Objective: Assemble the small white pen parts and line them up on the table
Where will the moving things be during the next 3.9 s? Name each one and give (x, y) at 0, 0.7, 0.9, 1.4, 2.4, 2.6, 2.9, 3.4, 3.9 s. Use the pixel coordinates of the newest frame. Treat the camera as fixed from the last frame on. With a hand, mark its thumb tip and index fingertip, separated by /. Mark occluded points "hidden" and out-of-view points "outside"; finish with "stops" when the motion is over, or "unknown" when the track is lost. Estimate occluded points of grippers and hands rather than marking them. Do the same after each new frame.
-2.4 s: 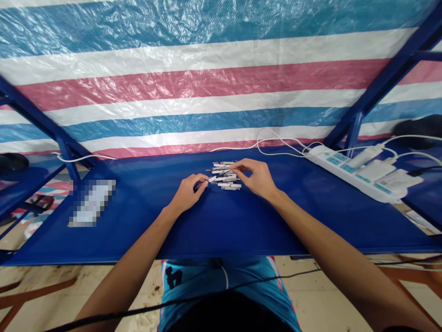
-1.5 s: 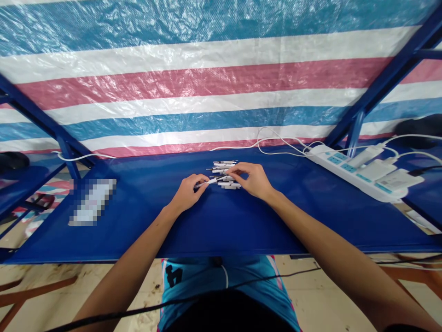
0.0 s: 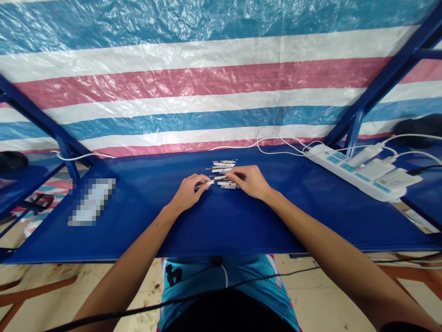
right hand: (222, 173)/(227, 184) (229, 183)/(229, 186) (229, 187)/(227, 188) (225, 188)/(227, 188) (225, 189)/(228, 190) (228, 181)/(230, 182) (230, 174)/(232, 175) stops

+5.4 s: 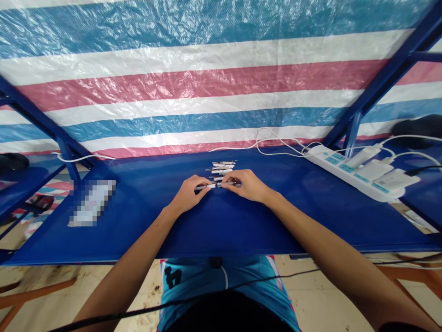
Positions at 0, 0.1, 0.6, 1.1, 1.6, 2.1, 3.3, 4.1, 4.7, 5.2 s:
right hand: (220, 186)/(221, 187) (220, 186)/(220, 187) (220, 187)/(217, 186) (219, 188)/(217, 188) (219, 188)/(215, 188) (218, 187)/(215, 187) (222, 183)/(225, 185) (223, 181)/(225, 185) (224, 181)/(227, 185) (222, 181)/(231, 190)

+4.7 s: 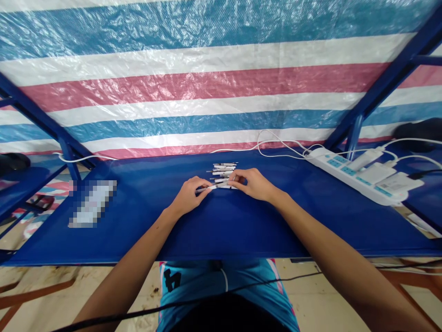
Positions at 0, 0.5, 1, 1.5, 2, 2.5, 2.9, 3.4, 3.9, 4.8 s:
right hand: (225, 183)/(229, 186) (223, 183)/(232, 192) (223, 187)/(233, 193) (223, 184)/(231, 195) (223, 186)/(225, 189) (223, 185)/(229, 194) (224, 185)/(232, 194) (224, 182)/(236, 196) (222, 185)/(226, 189) (224, 186)/(227, 190)

